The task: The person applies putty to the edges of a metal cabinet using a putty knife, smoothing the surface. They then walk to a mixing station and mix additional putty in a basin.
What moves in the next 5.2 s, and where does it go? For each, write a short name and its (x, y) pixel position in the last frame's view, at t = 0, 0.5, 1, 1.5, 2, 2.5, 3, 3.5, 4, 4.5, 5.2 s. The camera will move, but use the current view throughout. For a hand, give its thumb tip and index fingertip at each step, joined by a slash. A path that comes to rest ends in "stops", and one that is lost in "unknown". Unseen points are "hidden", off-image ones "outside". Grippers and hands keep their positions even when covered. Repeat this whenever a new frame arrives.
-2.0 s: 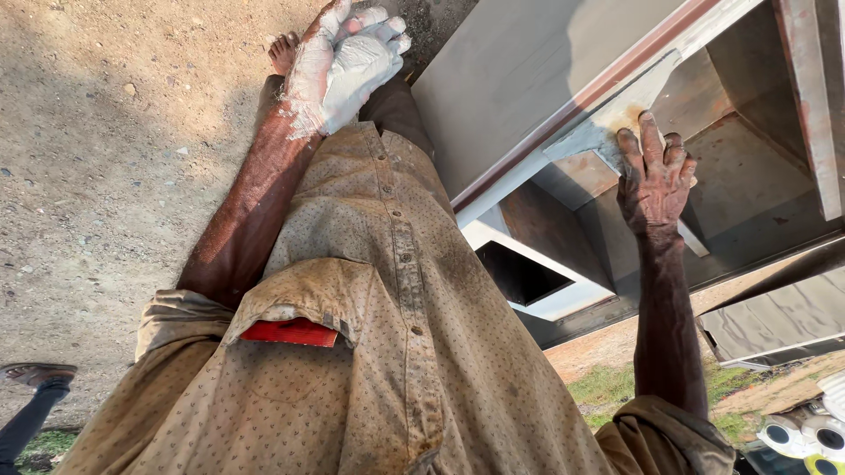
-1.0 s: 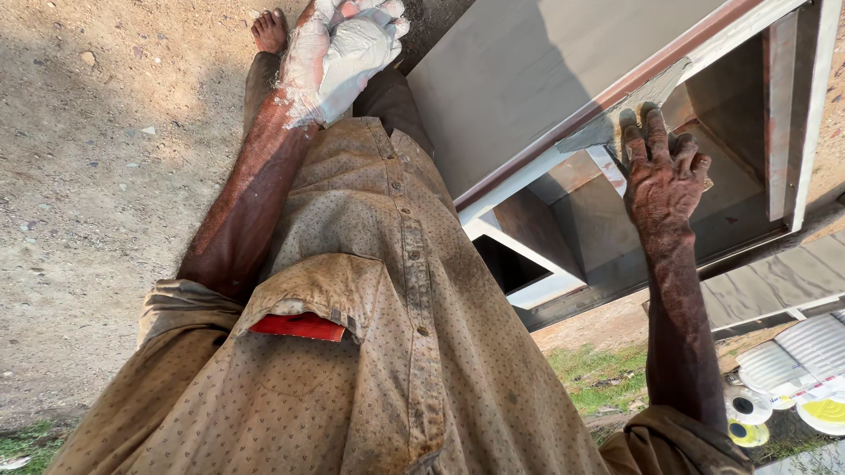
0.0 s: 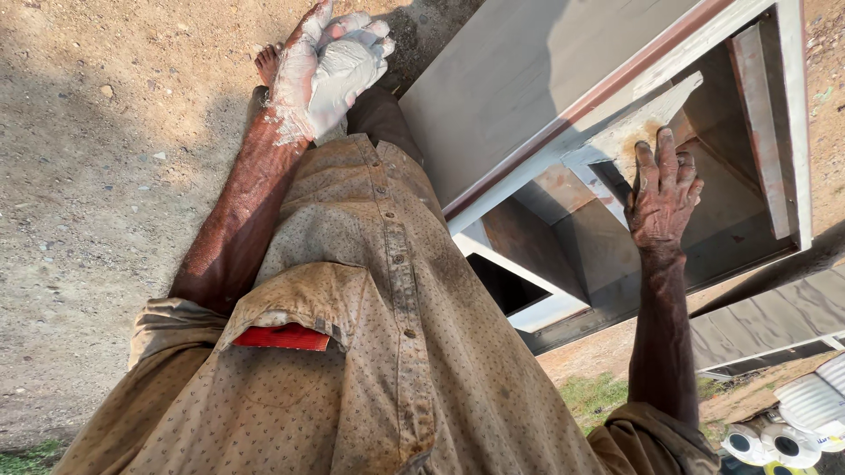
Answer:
wide metal putty knife: (636, 129) (641, 133) (644, 110) (656, 98) (652, 98) (701, 112) (673, 88) (684, 76) (712, 67) (701, 71) (744, 67)
left hand: outside/(359, 15) outside/(369, 20) outside/(370, 35) outside/(355, 32) outside/(349, 24) outside/(358, 18) outside/(360, 13) outside/(355, 25) outside/(357, 27) outside/(332, 40) outside/(362, 11)
right hand: (635, 179)/(643, 148) (648, 160)/(650, 136) (650, 162)/(652, 136) (671, 156)/(670, 118) (668, 154)/(664, 120) (687, 169)/(709, 129) (673, 134)/(682, 104) (690, 131)/(695, 100) (717, 126)/(731, 86) (715, 130)/(710, 86) (741, 116)/(755, 87)

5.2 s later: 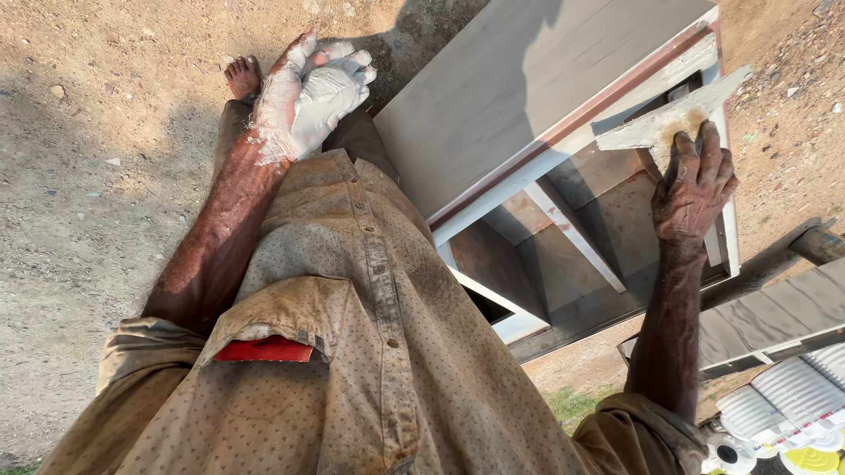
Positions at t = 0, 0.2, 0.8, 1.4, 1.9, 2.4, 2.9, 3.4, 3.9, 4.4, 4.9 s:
wide metal putty knife: (675, 121) (658, 107) (677, 103) (706, 82) (695, 81) (727, 86) (696, 86) (712, 94) (687, 98) (775, 125) (498, 156)
lump of grey putty: (323, 103) (311, 104) (336, 107) (342, 107) (318, 105) (334, 98) (319, 102) (336, 100) (319, 107) (346, 98) (398, 84)
left hand: (311, 18)/(346, 45) (293, 22)/(335, 40) (326, 21)/(355, 52) (332, 20)/(350, 55) (295, 29)/(308, 65) (315, 24)/(340, 52) (294, 30)/(313, 61) (316, 25)/(330, 63) (292, 37)/(307, 76) (329, 26)/(351, 56) outside/(456, 26)
right hand: (672, 162)/(683, 139) (647, 153)/(666, 125) (661, 159)/(685, 125) (719, 135)/(723, 112) (715, 132)/(708, 100) (738, 136)/(742, 110) (714, 133)/(712, 109) (733, 145)/(735, 117) (714, 155)/(711, 116) (759, 177)/(766, 136) (455, 210)/(477, 161)

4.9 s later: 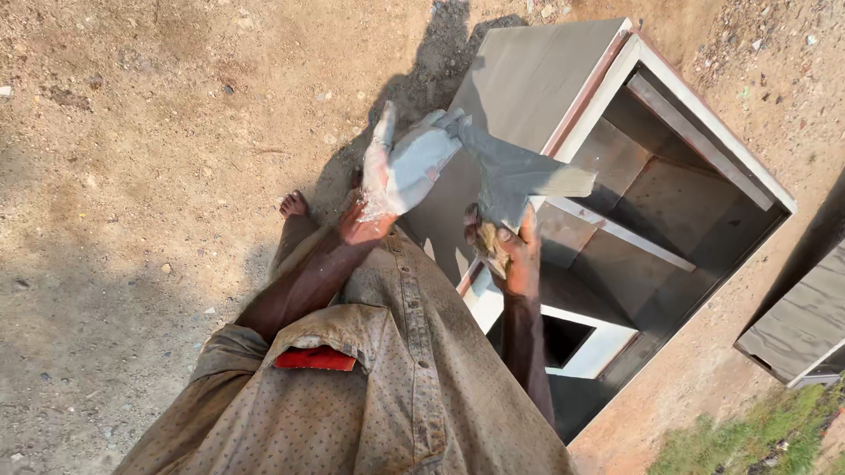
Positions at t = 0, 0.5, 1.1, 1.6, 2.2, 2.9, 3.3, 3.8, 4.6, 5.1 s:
wide metal putty knife: (514, 179) (494, 206) (677, 164) (587, 242) (566, 35) (600, 14) (550, 95) (465, 258) (393, 227) (259, 272)
lump of grey putty: (419, 161) (366, 102) outside outside (659, 10) (667, 51) (672, 62) (615, 90) (477, 205) (399, 290)
left hand: (384, 106)/(446, 108) (318, 41)/(385, 27) outside outside (712, 11)/(655, 66) (706, 79)/(647, 109) (711, 88)/(648, 116) (665, 109)/(605, 141) (519, 240)/(463, 262) (428, 329)/(373, 336)
right hand: (497, 232)/(499, 190) (477, 204)/(490, 158) (643, 182)/(647, 173) (569, 208)/(562, 246) outside/(564, 39) outside/(599, 9) (552, 48)/(548, 92) (459, 225)/(460, 260) (370, 198)/(394, 211) (234, 237)/(249, 246)

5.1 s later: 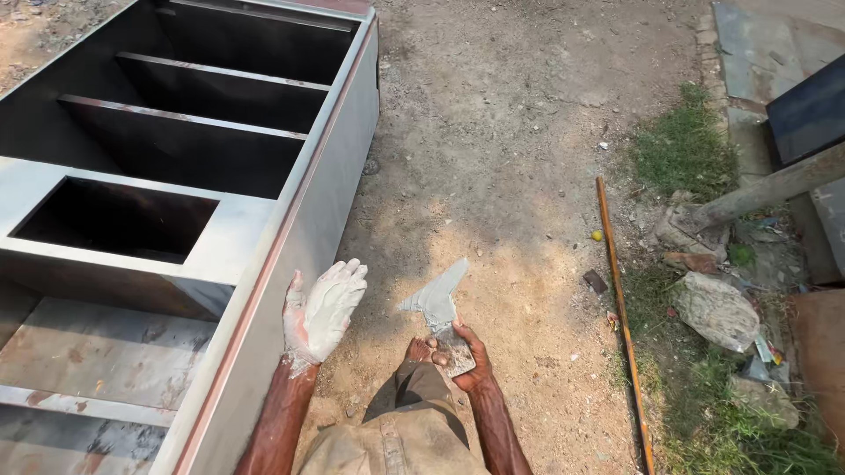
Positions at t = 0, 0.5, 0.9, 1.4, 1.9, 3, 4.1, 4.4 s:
wide metal putty knife: (437, 301) (529, 232) (589, 156) (598, 102) (662, 23) outside outside outside
lump of grey putty: (329, 309) (468, 195) (546, 122) (596, 91) (661, 14) outside outside outside
left hand: (296, 276)/(346, 262) (461, 151)/(490, 165) (547, 85)/(572, 114) (620, 60)/(632, 89) outside outside outside outside
right hand: (459, 328)/(446, 319) (546, 251)/(529, 241) (604, 174)/(589, 168) (623, 113)/(597, 105) (689, 38)/(664, 22) outside outside outside

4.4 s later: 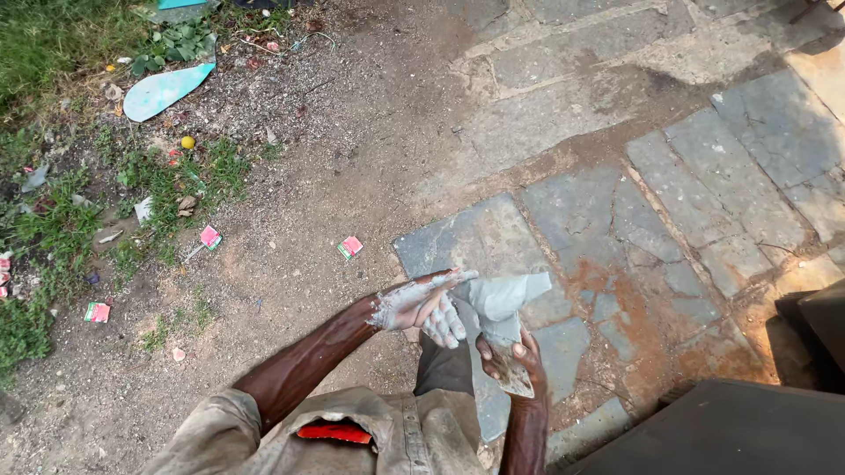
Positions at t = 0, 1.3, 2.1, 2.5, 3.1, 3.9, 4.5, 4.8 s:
wide metal putty knife: (499, 311) (637, 74) outside outside outside outside outside outside
lump of grey putty: (496, 297) (629, 65) outside outside outside outside outside outside
left hand: (451, 270)/(472, 282) outside/(616, 19) outside outside outside outside outside outside
right hand: (524, 346)/(493, 313) (669, 85)/(626, 83) outside outside outside outside outside outside

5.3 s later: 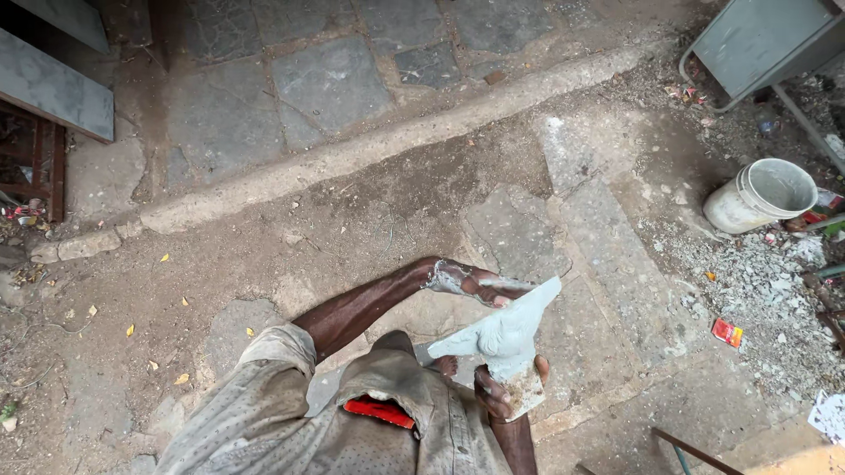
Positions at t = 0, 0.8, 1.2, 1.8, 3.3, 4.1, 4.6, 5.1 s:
wide metal putty knife: (507, 340) (624, 224) (666, 173) (785, 91) outside outside outside outside
lump of grey putty: (503, 334) (623, 217) (662, 170) (782, 87) hidden hidden hidden hidden
left hand: (497, 300)/(528, 286) (677, 114)/(708, 110) (691, 84)/(717, 120) (769, 31)/(795, 61) outside/(844, 35) (843, 58)/(818, 62) outside/(827, 57) outside/(822, 62)
right hand: (545, 367)/(495, 353) (660, 259)/(619, 223) (707, 192)/(668, 159) (822, 109)/(779, 81) outside outside outside outside

